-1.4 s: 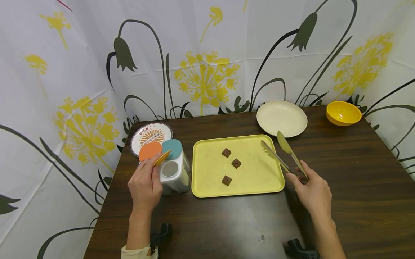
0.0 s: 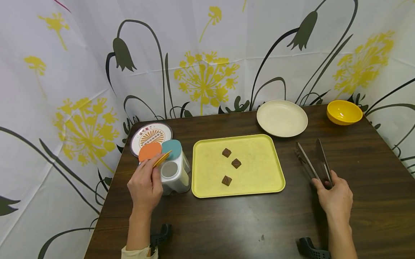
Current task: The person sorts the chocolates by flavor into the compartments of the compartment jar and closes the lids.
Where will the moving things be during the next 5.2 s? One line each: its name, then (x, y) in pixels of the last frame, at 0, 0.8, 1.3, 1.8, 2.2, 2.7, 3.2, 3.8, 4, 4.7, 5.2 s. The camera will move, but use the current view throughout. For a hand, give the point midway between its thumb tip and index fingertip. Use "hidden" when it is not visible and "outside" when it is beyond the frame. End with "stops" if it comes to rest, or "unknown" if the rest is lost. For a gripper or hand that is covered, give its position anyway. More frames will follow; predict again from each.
left hand: (153, 160) (153, 160) (153, 160) (154, 161) (154, 160) (154, 160) (157, 162) (159, 166) (160, 168) (158, 165) (156, 165)
right hand: (314, 174) (316, 175) (316, 170) (282, 159) (239, 163) (201, 170) (176, 168) (166, 172) stops

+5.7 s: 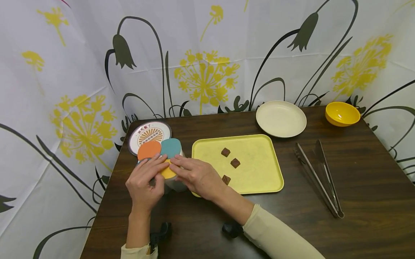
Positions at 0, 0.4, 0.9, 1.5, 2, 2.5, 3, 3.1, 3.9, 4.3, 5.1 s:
left hand: (156, 165) (156, 165) (156, 165) (156, 166) (156, 166) (159, 166) (165, 168) (165, 168) (163, 170) (165, 169) (154, 176)
right hand: (166, 172) (165, 173) (165, 173) (165, 174) (166, 173) (166, 175) (167, 170) (168, 168) (176, 164) (175, 167) (168, 167)

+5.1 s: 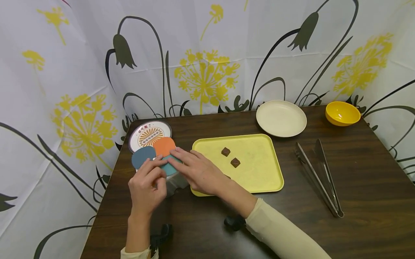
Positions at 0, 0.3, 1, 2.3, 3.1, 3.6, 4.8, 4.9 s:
left hand: (154, 175) (151, 169) (164, 166) (164, 168) (163, 166) (160, 164) (156, 162) (156, 162)
right hand: (168, 166) (166, 167) (165, 169) (167, 169) (165, 168) (166, 164) (177, 167) (181, 166)

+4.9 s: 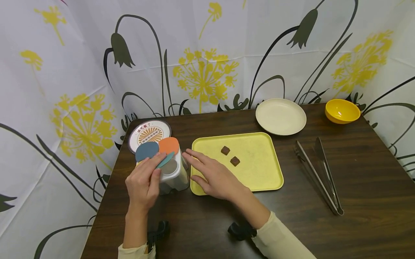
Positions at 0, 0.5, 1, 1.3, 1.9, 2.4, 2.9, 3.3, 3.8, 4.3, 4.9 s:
metal tongs: (320, 175) (320, 175) (320, 175) (320, 175) (321, 175) (322, 175) (323, 174) (323, 174) (310, 166) (280, 165) (259, 173)
right hand: (181, 166) (228, 158) (284, 155) (300, 156) (309, 162) (310, 164) (310, 163) (310, 164) (296, 160) (269, 162) (249, 171)

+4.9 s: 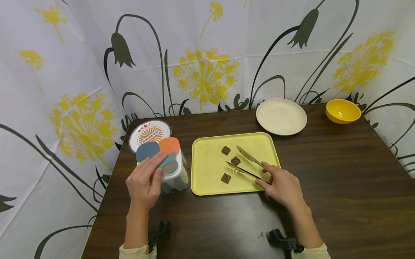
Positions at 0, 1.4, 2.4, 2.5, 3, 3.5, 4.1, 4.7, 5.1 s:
metal tongs: (261, 173) (259, 171) (220, 167) (216, 168) (200, 170) (198, 173) (204, 174) (240, 178) (251, 180)
square chocolate piece: (235, 161) (238, 157) (196, 156) (191, 158) (173, 163) (171, 169) hidden hidden hidden
right hand: (250, 171) (247, 169) (214, 170) (210, 171) (194, 171) (192, 174) (196, 175) (230, 177) (240, 180)

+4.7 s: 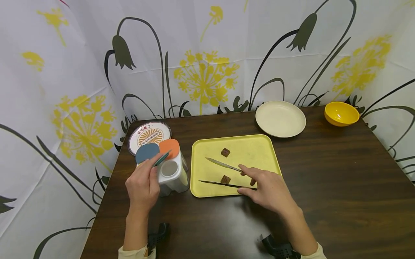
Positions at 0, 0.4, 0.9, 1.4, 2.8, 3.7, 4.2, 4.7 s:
metal tongs: (240, 179) (251, 181) (251, 183) (252, 182) (246, 174) (212, 170) (203, 171) (202, 172)
square chocolate piece: (226, 180) (226, 180) (226, 180) (226, 176) (215, 167) (177, 166) (169, 167) (169, 168)
right hand: (229, 179) (239, 182) (240, 183) (240, 182) (236, 174) (204, 170) (196, 173) (195, 173)

